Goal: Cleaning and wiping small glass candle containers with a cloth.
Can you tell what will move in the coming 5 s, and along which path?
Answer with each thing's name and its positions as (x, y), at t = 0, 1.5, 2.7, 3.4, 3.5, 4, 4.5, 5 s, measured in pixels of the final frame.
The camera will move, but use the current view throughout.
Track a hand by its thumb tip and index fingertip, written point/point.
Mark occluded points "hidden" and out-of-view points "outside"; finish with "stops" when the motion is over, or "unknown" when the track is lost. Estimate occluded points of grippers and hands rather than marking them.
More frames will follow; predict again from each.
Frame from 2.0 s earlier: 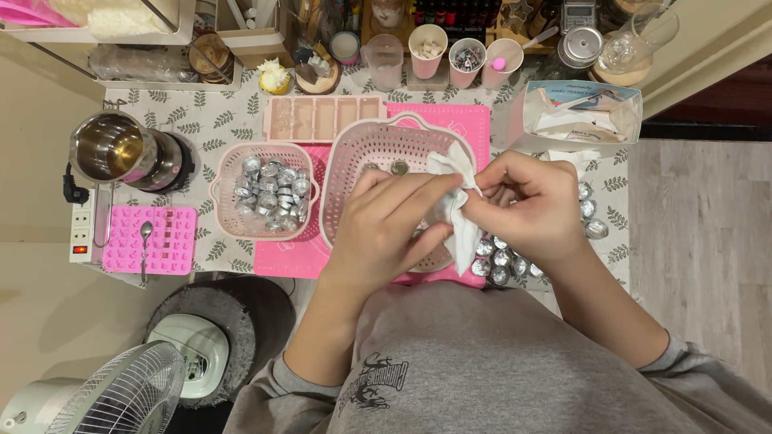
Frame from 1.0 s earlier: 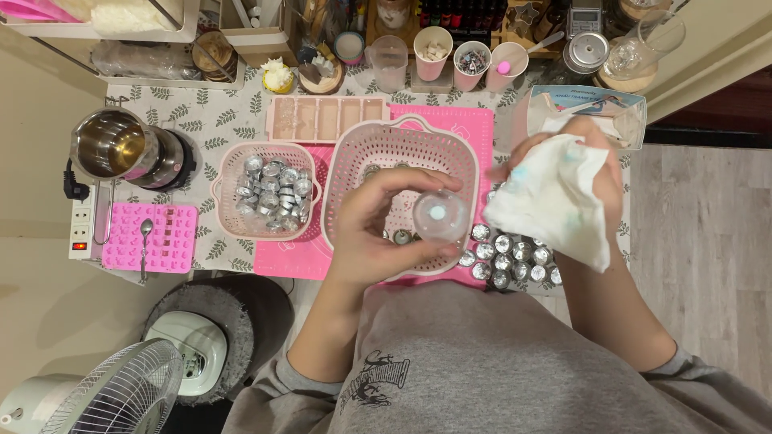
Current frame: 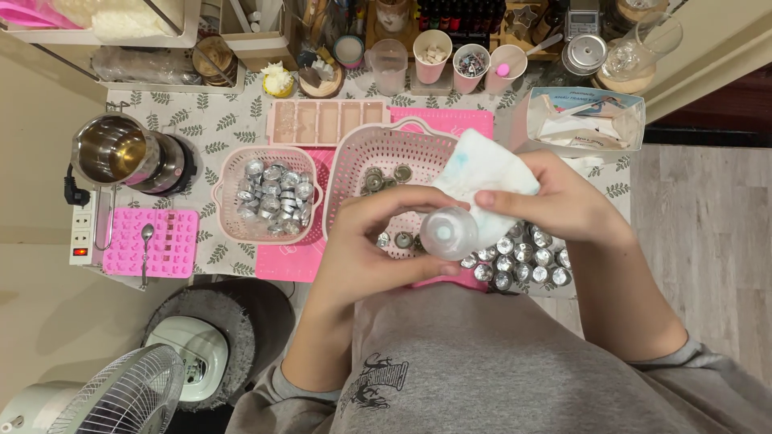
white wiping cloth: (485, 181) (478, 168) (511, 165) (446, 201) (440, 201) (442, 205) (434, 203) (433, 189)
small clear candle cup: (448, 233) (443, 274) (445, 240) (418, 192) hidden hidden hidden hidden
left hand: (450, 271)/(449, 208) (447, 317)/(446, 240) (448, 277)/(450, 212) (409, 196)/(434, 171) (410, 187)/(435, 174) (409, 171)/(436, 172) (401, 159)/(434, 174) (400, 152)/(429, 169)
right hand: (485, 200)/(478, 202) (516, 175)/(492, 176) (516, 163)/(493, 159) (465, 230)/(456, 219) (453, 225)/(447, 215) (444, 213)/(433, 233) (446, 218)/(427, 206) (454, 211)/(433, 193)

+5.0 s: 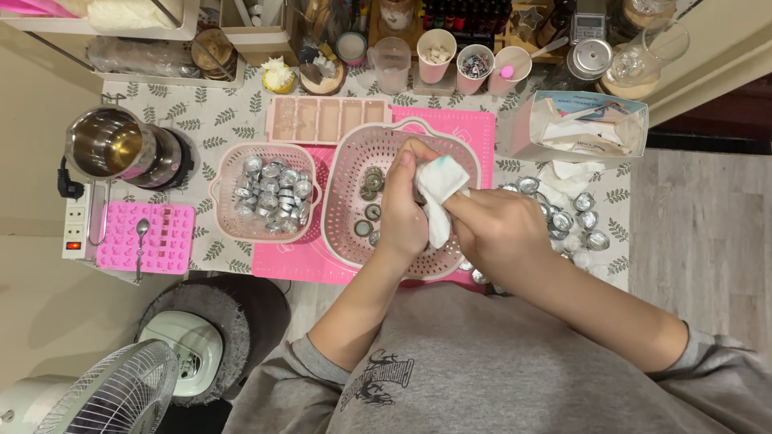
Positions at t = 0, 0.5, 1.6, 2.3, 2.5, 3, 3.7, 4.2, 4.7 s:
white wiping cloth: (438, 190) (439, 183) (448, 219) (448, 216) (454, 204) (442, 186) (433, 177) (451, 182) (518, 161)
left hand: (405, 152)/(433, 170) (408, 152)/(433, 167) (421, 169)/(435, 180) (428, 164)/(437, 176) (421, 159)/(436, 172) (416, 160)/(425, 171) (407, 153)/(422, 171) (425, 165)/(433, 185) (430, 153)/(465, 175)
right hand: (458, 212)/(437, 194) (466, 221)/(444, 179) (476, 240)/(443, 229) (468, 241)/(433, 225) (484, 220)/(470, 226) (451, 226)/(461, 211) (445, 220)/(439, 184) (451, 231)/(447, 233) (557, 173)/(544, 186)

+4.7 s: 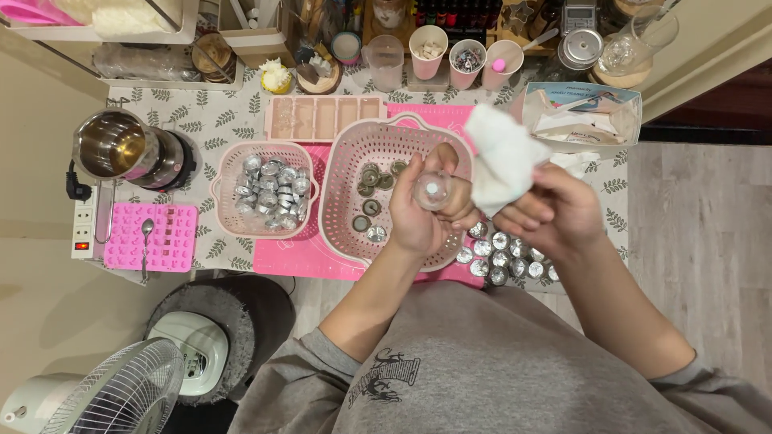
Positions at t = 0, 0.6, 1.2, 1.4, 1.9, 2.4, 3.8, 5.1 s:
white wiping cloth: (501, 157) (636, 170) (652, 199) (636, 202) (623, 207) (633, 202) (539, 206) (471, 194)
small clear candle cup: (432, 190) (493, 197) (499, 201) hidden hidden hidden hidden hidden
left hand: (413, 152)/(447, 172) (483, 169)/(505, 188) (493, 175)/(513, 193) (510, 189)/(507, 200) (482, 192)/(480, 191) (499, 194)/(504, 186) (527, 197)/(516, 198) (447, 192)/(430, 151)
right hand: (539, 168)/(527, 181) (675, 177)/(637, 147) (704, 187)/(654, 169) (682, 189)/(640, 175) (665, 192)/(628, 184) (675, 188)/(639, 178) (568, 188)/(541, 185) (491, 183)/(479, 187)

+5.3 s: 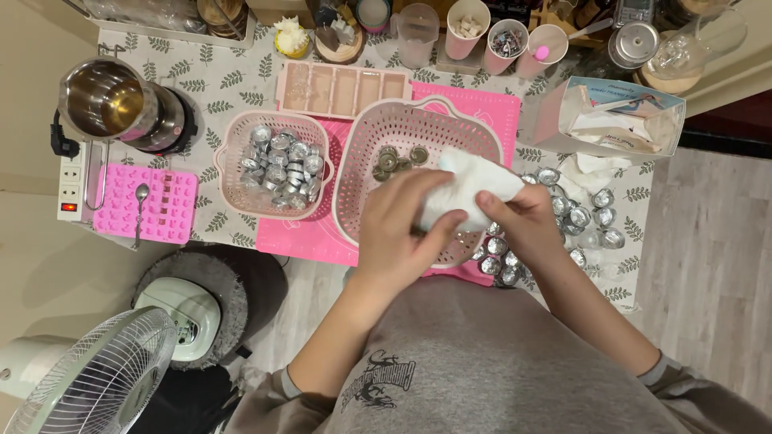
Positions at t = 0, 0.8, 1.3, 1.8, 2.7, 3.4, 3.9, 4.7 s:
white wiping cloth: (467, 189) (471, 205) (478, 225) (468, 210) (481, 223) (472, 203) (471, 196) (458, 208)
left hand: (452, 205)/(437, 173) (472, 216)/(459, 183) (445, 226)/(456, 187) (464, 210)/(444, 198) (447, 196)/(443, 196) (448, 193)/(442, 178) (452, 200)/(439, 175) (448, 217)/(438, 158)
right hand: (483, 199)/(471, 191) (485, 194)/(470, 192) (467, 220)/(463, 202) (450, 238)/(444, 207) (473, 203)/(459, 215) (503, 227)/(461, 187) (484, 195)/(475, 177) (464, 210)/(452, 207)

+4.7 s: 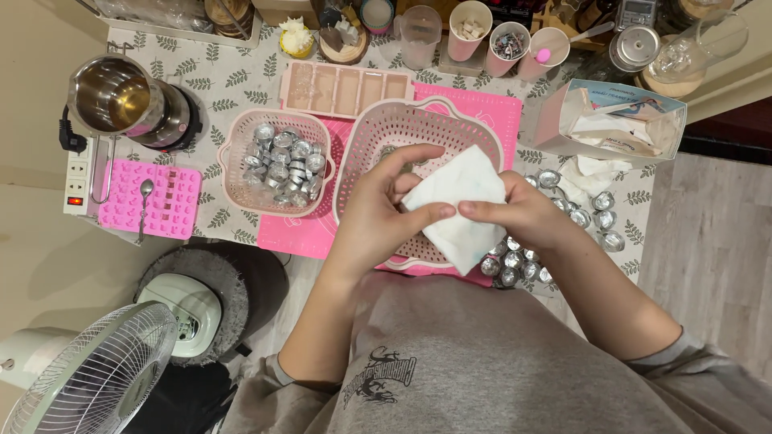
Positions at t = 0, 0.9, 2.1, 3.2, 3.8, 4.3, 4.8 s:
white wiping cloth: (461, 205) (481, 205) (492, 163) (480, 184) (455, 200) stops
small silver tealight cup: hidden (415, 223) hidden (430, 192) (438, 195) (441, 197) (439, 187)
left hand: (450, 213)/(442, 153) (467, 207)/(469, 182) (389, 222)/(389, 202) (441, 208)/(429, 178) (451, 212)/(453, 186) (458, 209)/(454, 183) (453, 201)/(448, 182)
right hand: (467, 208)/(454, 204) (472, 199)/(465, 179) (490, 153)/(474, 156) (478, 178)/(462, 179) (453, 218)/(454, 209) (467, 218)/(468, 205) (445, 216)/(447, 229)

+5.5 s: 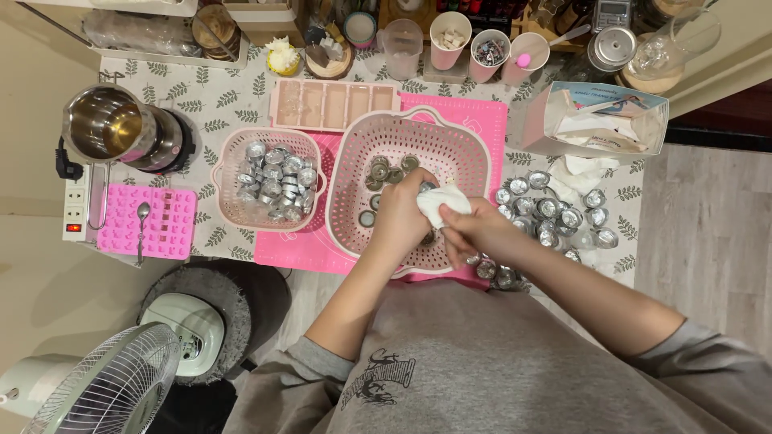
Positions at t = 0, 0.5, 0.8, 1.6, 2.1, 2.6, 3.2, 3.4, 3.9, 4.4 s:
white wiping cloth: (443, 204) (441, 203) (443, 198) (447, 189) (440, 184) (437, 175) (482, 165) (495, 157) (504, 169) (485, 198)
small silver tealight cup: (427, 193) hidden hidden hidden hidden hidden (423, 182) (422, 179) (436, 179) (431, 197)
left hand: (440, 202)/(436, 187) (436, 208)/(428, 190) (441, 204)/(436, 187) (443, 190)/(439, 178) (432, 189)/(427, 175) (436, 182)/(428, 165) (452, 201)/(440, 173) (448, 199)/(435, 170) (430, 173)/(436, 154) (432, 183)/(437, 173)
right hand: (443, 207)/(462, 240) (437, 220)/(445, 216) (447, 193)/(443, 217) (455, 186)/(455, 208) (437, 198)/(444, 205) (446, 193)/(443, 184) (498, 161)/(466, 171) (517, 150)/(481, 157) (505, 167)/(490, 165) (480, 209)/(478, 190)

